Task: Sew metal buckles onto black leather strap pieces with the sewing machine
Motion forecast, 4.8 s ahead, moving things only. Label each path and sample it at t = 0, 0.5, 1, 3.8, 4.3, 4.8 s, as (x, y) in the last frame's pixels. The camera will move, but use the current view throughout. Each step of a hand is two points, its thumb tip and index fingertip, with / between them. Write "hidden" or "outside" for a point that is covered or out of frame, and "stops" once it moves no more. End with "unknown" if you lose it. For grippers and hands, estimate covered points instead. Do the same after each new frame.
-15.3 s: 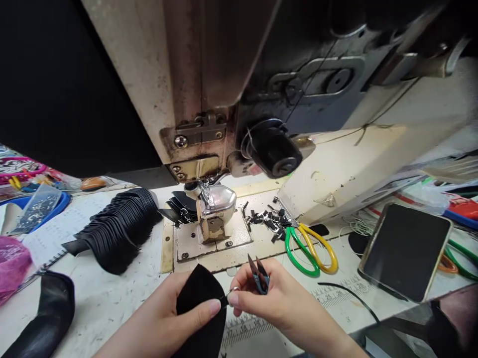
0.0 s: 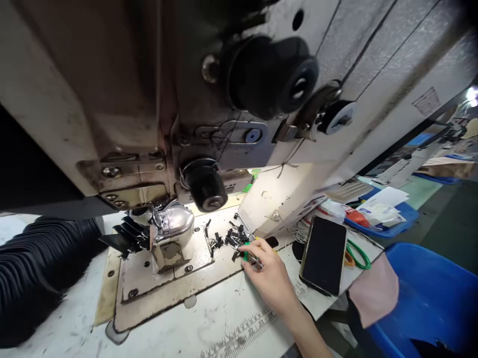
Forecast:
metal buckle with black tab: (240, 255) (205, 290) (197, 299) hidden hidden hidden
small thread snips: (255, 262) (240, 279) (232, 306) hidden hidden hidden
right hand: (243, 259)/(240, 252) (208, 283)/(211, 288) (199, 304)/(199, 297) unknown

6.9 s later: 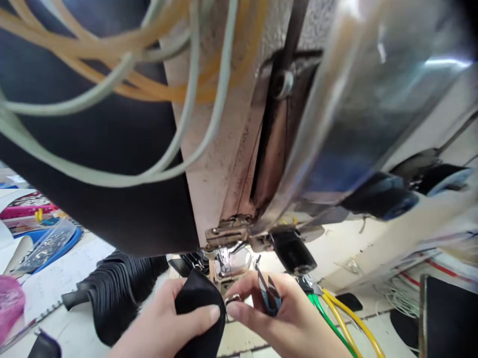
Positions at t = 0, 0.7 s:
black leather strap piece: (199, 314) (204, 291)
metal buckle with black tab: (231, 300) (227, 259)
left hand: (216, 296)/(207, 284) (213, 252)/(216, 251)
right hand: (229, 306)/(231, 302) (226, 258)/(221, 244)

